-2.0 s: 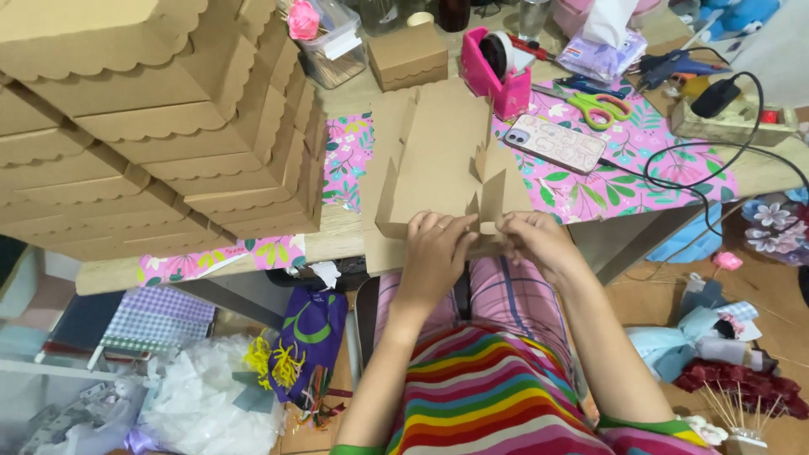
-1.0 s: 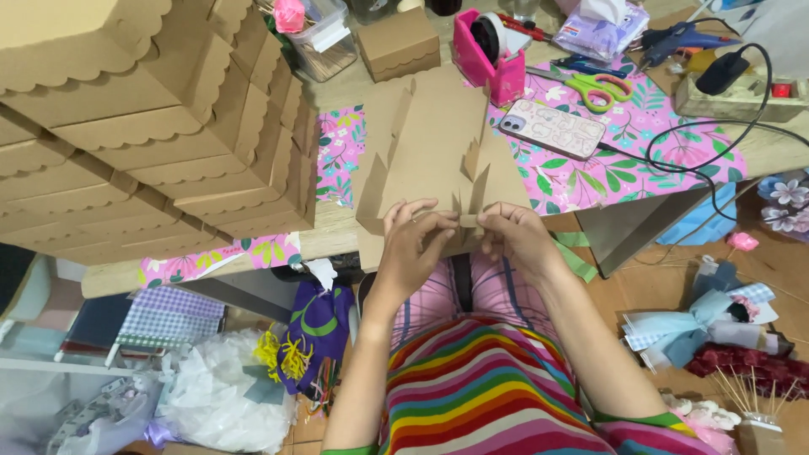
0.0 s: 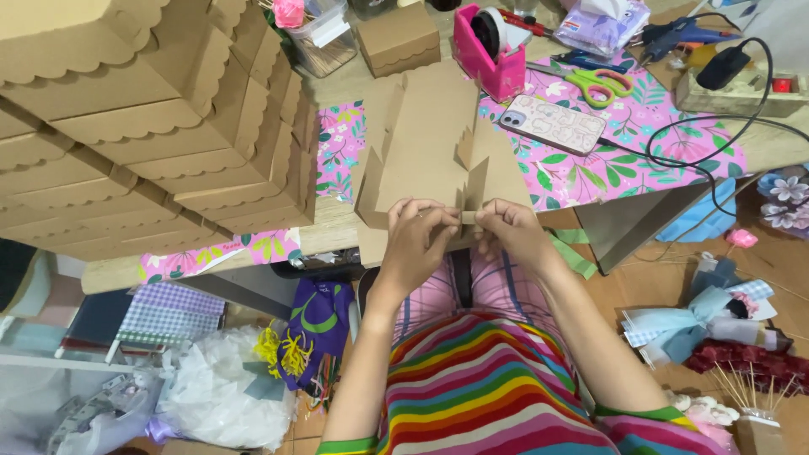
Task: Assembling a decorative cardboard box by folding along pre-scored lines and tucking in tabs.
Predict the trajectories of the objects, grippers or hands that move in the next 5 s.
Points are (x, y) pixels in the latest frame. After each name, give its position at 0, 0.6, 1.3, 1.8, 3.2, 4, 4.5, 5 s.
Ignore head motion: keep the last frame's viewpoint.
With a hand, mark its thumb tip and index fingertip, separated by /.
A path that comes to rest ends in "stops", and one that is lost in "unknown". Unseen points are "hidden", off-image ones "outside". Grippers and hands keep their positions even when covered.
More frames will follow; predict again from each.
brown cardboard box blank with scalloped lid: (430, 149) (424, 151) (425, 155) (416, 157) (440, 162) (438, 163) stops
left hand: (457, 226)/(459, 227) (462, 229)/(462, 230) (406, 219)/(427, 191) (378, 199)/(381, 204) (436, 239)/(444, 245) (436, 230)/(446, 234) stops
right hand: (476, 216)/(477, 226) (479, 214)/(479, 222) (484, 199)/(485, 205) (460, 229)/(451, 222) (449, 241)/(444, 237) (459, 235)/(451, 227) (453, 231)/(451, 227) (445, 238)/(440, 239)

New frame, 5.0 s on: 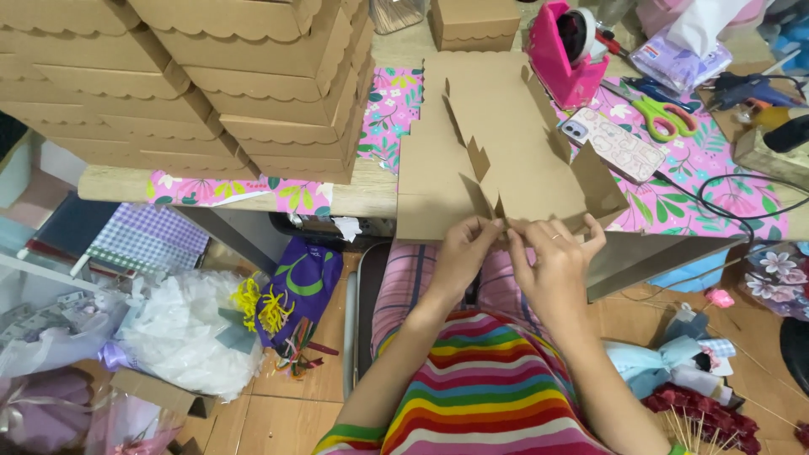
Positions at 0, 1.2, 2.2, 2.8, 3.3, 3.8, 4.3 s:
brown cardboard box blank with scalloped lid: (518, 154) (516, 158) (536, 209) (552, 191) (540, 191) (533, 211) (543, 183)
left hand: (505, 219)/(510, 231) (497, 231)/(483, 224) (460, 261)/(467, 198) (460, 253)/(477, 196) (457, 195)/(462, 151) (493, 191)/(494, 134) (489, 144)/(485, 136)
right hand: (513, 232)/(507, 232) (505, 246)/(495, 233) (592, 193)/(600, 195) (593, 210)/(592, 186) (574, 240)/(621, 259) (553, 232)/(562, 215) (624, 203)/(595, 169)

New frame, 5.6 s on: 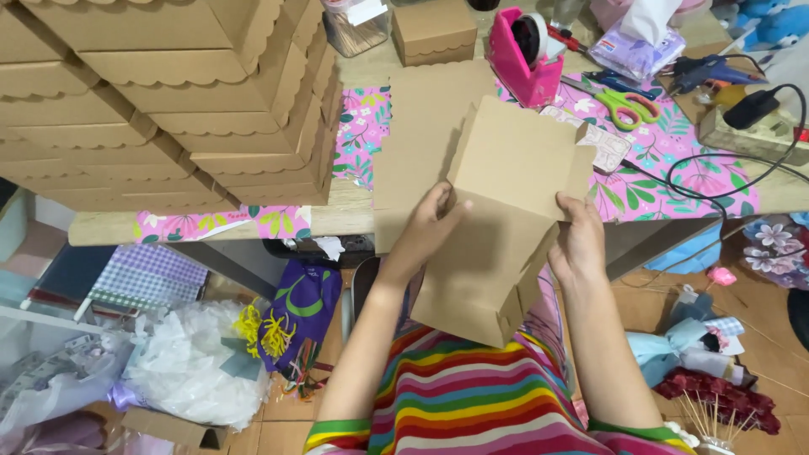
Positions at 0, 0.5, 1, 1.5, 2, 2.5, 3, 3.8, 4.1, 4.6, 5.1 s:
brown cardboard box blank with scalloped lid: (503, 217) (539, 190) (521, 180) (514, 173) (518, 176) (515, 172) (519, 169) (511, 167) (502, 165) (499, 162) (475, 151)
left hand: (471, 202)/(451, 186) (453, 195)/(459, 172) (445, 171)/(451, 162) (445, 166)/(445, 152) (439, 163)/(448, 143) (446, 155)/(447, 142) (434, 148)/(434, 172) (439, 153)/(443, 149) (532, 220)/(524, 215) (525, 209)/(514, 219) (506, 197)/(501, 200)
right hand: (559, 192)/(568, 178) (615, 186)/(614, 181) (568, 193)/(573, 175) (557, 189)/(558, 177) (558, 193)/(553, 196) (541, 199)/(539, 201) (556, 193)/(548, 194) (537, 210)/(537, 213) (534, 208)/(535, 213) (520, 227)/(536, 240) (523, 207)/(521, 212)

